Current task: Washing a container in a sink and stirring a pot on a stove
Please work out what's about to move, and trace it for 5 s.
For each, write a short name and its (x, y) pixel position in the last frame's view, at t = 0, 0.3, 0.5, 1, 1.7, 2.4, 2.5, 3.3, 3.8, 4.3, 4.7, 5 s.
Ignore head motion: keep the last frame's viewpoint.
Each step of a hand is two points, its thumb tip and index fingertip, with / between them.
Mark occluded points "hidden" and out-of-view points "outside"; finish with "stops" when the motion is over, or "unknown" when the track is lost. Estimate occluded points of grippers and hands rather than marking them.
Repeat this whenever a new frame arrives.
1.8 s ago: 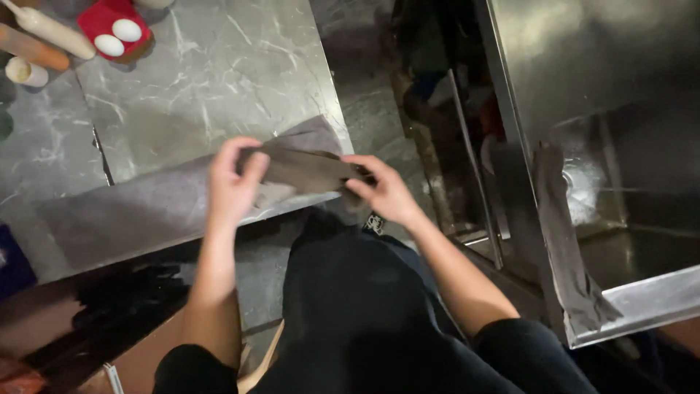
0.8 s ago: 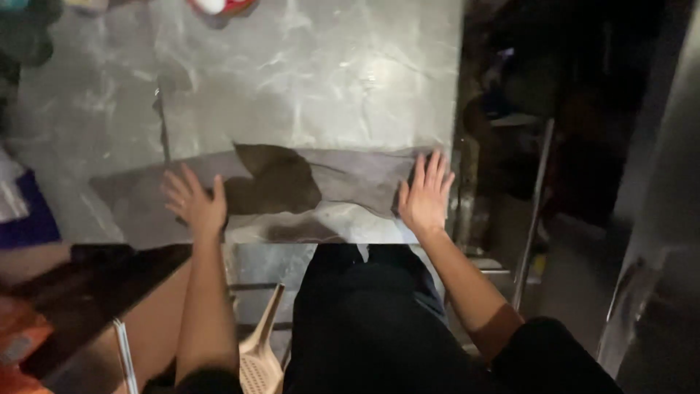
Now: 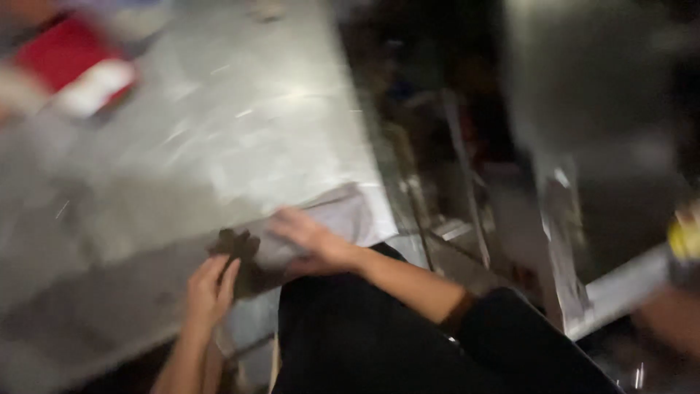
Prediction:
brown cloth: (243, 260) (351, 216) (443, 249) (572, 371) outside outside outside outside outside outside outside outside
left hand: (235, 266)/(233, 261) (362, 253)/(367, 196) (460, 287)/(507, 239) (634, 367)/(630, 367) outside outside outside outside outside outside outside outside
right hand: (290, 268)/(271, 228) (407, 228)/(397, 215) (491, 273)/(506, 246) outside outside outside outside outside outside outside outside outside

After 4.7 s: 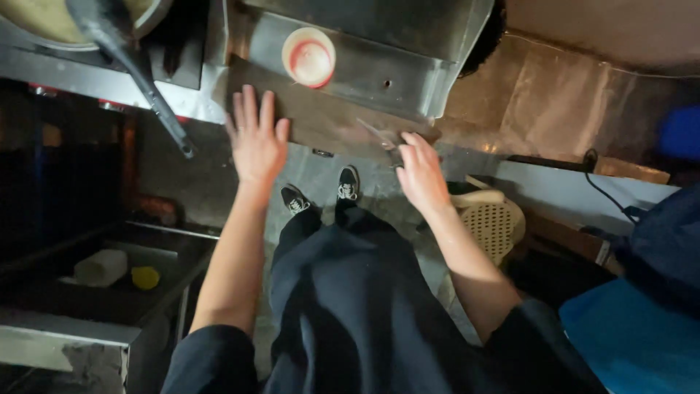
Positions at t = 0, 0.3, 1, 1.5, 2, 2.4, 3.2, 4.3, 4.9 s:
brown cloth: (323, 118) (304, 130) stops
scissors: (382, 137) (382, 119) (272, 290) outside outside outside outside hidden hidden
left hand: (286, 122)/(270, 94) (269, 114)/(238, 88) (288, 286)/(285, 281) outside outside outside outside outside outside
right hand: (399, 170)/(399, 149) (395, 151)/(399, 128) (309, 292)/(283, 284) outside outside outside outside outside outside

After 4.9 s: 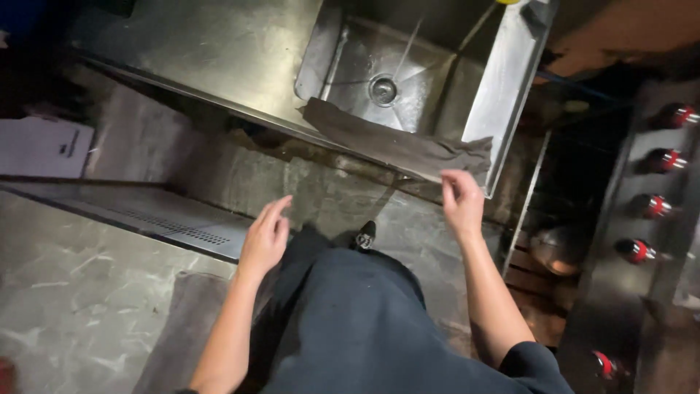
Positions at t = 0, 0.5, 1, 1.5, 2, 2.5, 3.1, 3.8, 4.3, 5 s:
clear plastic container: hidden hidden outside outside outside outside outside (397, 38) outside outside
clear plastic container with label: hidden hidden outside outside outside outside outside (503, 24) outside outside
left hand: (285, 220)/(291, 197) (300, 131)/(301, 120) (469, 6)/(469, 9) outside outside (350, 23)/outside (371, 35)/outside (403, 47)/(381, 77) outside (466, 1)/outside
right hand: (446, 179)/(440, 173) (416, 37)/(415, 31) outside/(471, 2) (434, 32)/(434, 34) (382, 17)/(392, 6) outside (459, 37)/outside (476, 95)/(531, 62) (488, 70)/(534, 41) (482, 39)/(538, 7)

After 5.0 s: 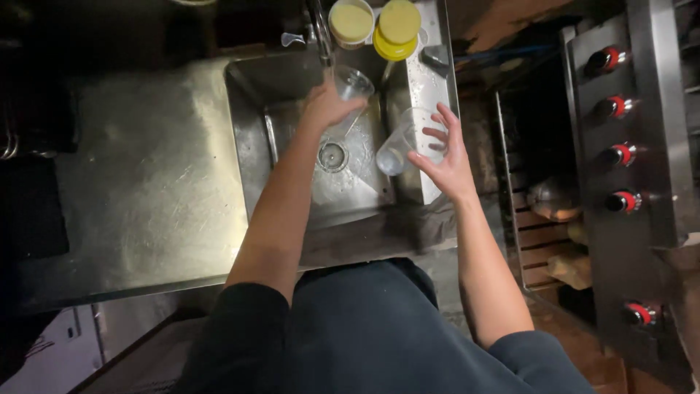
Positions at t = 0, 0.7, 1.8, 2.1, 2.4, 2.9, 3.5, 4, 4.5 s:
clear plastic container: (347, 96) (273, 164) (273, 185) (268, 190) (268, 185) (280, 178) (326, 108) (311, 196) (243, 130)
clear plastic container with label: (409, 141) (319, 104) (329, 137) (322, 126) (315, 130) (328, 143) (374, 164) (372, 146) (246, 133)
left hand: (371, 104)/(328, 73) (266, 154)/(288, 171) (260, 165)/(294, 177) (261, 168)/(291, 182) (275, 162)/(288, 169) (273, 150)/(287, 168) (357, 110)/(315, 94) (338, 174)/(314, 183) (281, 141)/(243, 121)
right hand: (405, 156)/(442, 105) (306, 93)/(338, 63) (320, 106)/(338, 121) (313, 121)/(345, 79) (310, 127)/(327, 72) (315, 129)/(331, 128) (356, 144)/(390, 125) (372, 117)/(398, 114) (351, 151)/(361, 111)

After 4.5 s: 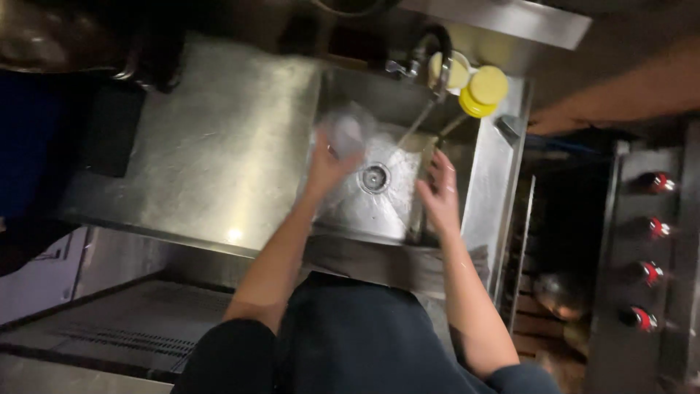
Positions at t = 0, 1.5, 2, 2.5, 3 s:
clear plastic container: (347, 131) (246, 9) stops
clear plastic container with label: (348, 135) (249, 14) stops
dark scouring sponge: (507, 129) (511, 122) (522, 85) (527, 91) (527, 91)
left hand: (362, 151)/(333, 122) (388, 159)/(384, 172) (366, 192)/(365, 201) (423, 172)/(427, 162) (403, 194)/(419, 179)
right hand: (417, 182)/(440, 151) (511, 133)/(518, 109) (509, 94)/(535, 81) (423, 147)/(417, 136) (449, 162)/(448, 162)

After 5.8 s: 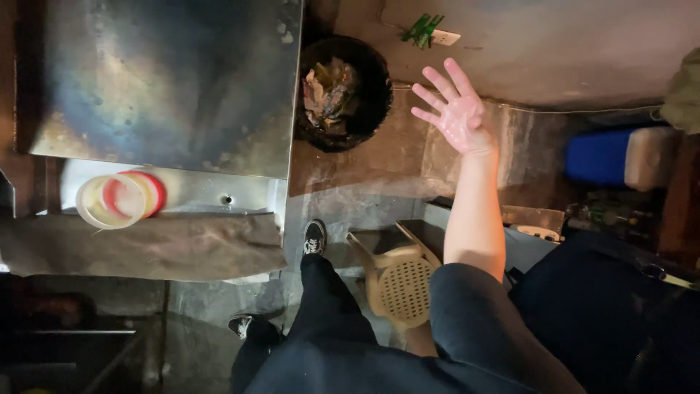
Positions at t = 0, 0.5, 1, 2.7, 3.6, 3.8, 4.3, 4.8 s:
right hand: (474, 122)/(445, 64) (374, 165)/(305, 96) (291, 280)/(288, 274) outside outside outside outside outside

